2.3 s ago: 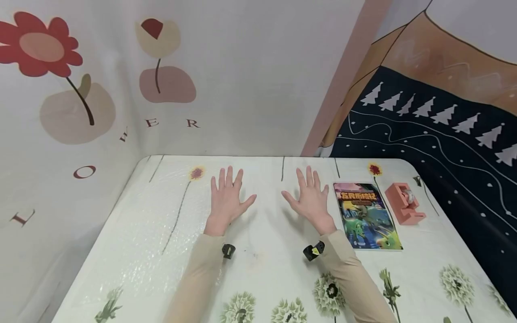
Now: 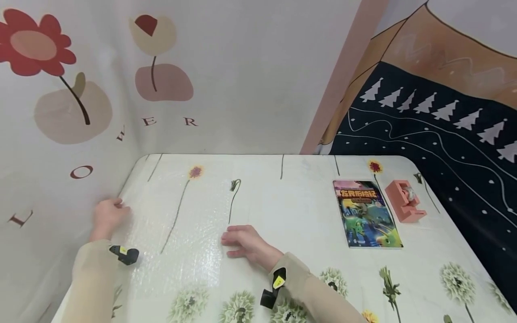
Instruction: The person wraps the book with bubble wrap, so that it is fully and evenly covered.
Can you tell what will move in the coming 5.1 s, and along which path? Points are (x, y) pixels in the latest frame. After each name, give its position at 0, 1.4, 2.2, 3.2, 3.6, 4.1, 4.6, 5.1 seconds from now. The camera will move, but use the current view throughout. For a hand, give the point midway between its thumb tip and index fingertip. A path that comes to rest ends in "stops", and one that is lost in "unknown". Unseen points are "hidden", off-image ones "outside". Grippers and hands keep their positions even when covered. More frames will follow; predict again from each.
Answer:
clear bubble wrap sheet: (172, 228) (228, 229) (260, 230) (267, 231) stops
left hand: (114, 206) (160, 221) (196, 230) (205, 235) (206, 234) stops
right hand: (217, 234) (275, 211) (308, 210) (314, 215) (315, 216) (315, 217) stops

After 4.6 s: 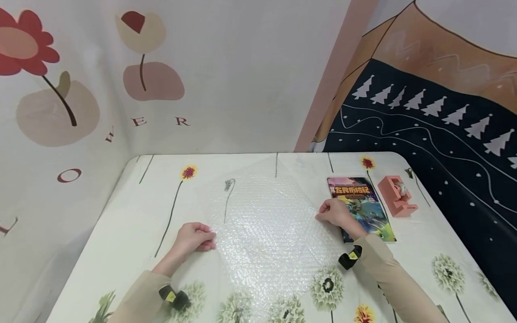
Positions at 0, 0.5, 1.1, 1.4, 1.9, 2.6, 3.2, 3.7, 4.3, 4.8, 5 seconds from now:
left hand: (205, 235) (205, 234) (205, 232) (204, 231) (208, 220) (265, 203) (313, 206) (334, 210) (341, 215) (336, 211) (334, 211)
right hand: (313, 216) (313, 217) (314, 218) (314, 217) (327, 209) (354, 206) (373, 210) stops

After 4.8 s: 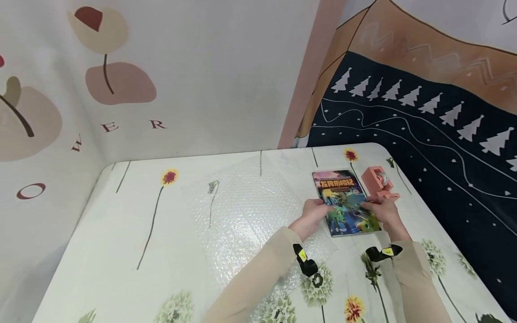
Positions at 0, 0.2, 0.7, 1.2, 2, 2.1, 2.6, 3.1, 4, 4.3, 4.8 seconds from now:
colorful paperback book: (347, 203) (346, 203) (351, 206) (345, 201) (305, 195) (301, 195) (274, 200) (257, 208) (254, 215) stops
left hand: (322, 206) (320, 205) (322, 205) (312, 202) (272, 197) (267, 197) (241, 203) (223, 212) (222, 220) (221, 221) (222, 217)
right hand: (360, 202) (361, 204) (364, 207) (361, 202) (321, 196) (316, 195) (292, 200) (275, 209) (272, 218) stops

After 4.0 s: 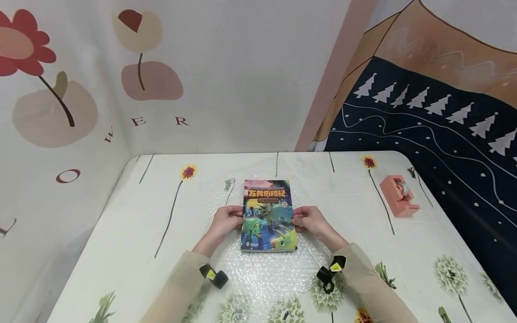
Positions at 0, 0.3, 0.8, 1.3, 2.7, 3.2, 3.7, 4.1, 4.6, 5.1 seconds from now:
left hand: (236, 217) (235, 218) (237, 214) (242, 216) (242, 217) (242, 216) (241, 216) (241, 215) (240, 206) (244, 215)
right hand: (286, 219) (284, 219) (285, 217) (268, 252) (254, 289) (252, 263) (266, 229) (261, 220) stops

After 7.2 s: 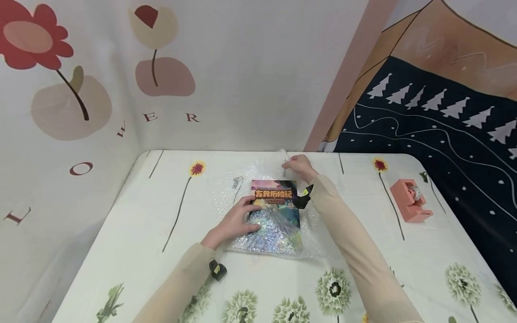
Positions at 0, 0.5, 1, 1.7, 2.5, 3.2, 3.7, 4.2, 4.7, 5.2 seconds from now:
right hand: (278, 165) (275, 170) (271, 194) (272, 205) (272, 212) (289, 208) (343, 233) (329, 234) (293, 202) (271, 216)

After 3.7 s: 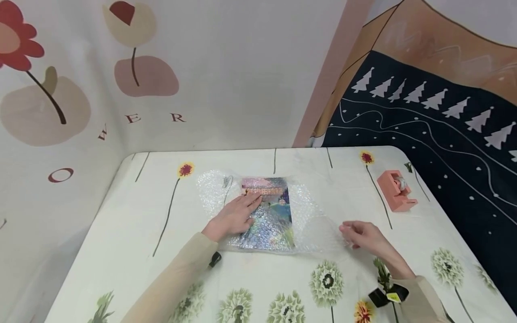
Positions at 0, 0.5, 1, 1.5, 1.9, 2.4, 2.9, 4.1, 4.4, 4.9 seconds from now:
right hand: (334, 226) (320, 228) (283, 199) (262, 213) (255, 233) (251, 240) (255, 220) (269, 200) (266, 205) (267, 205)

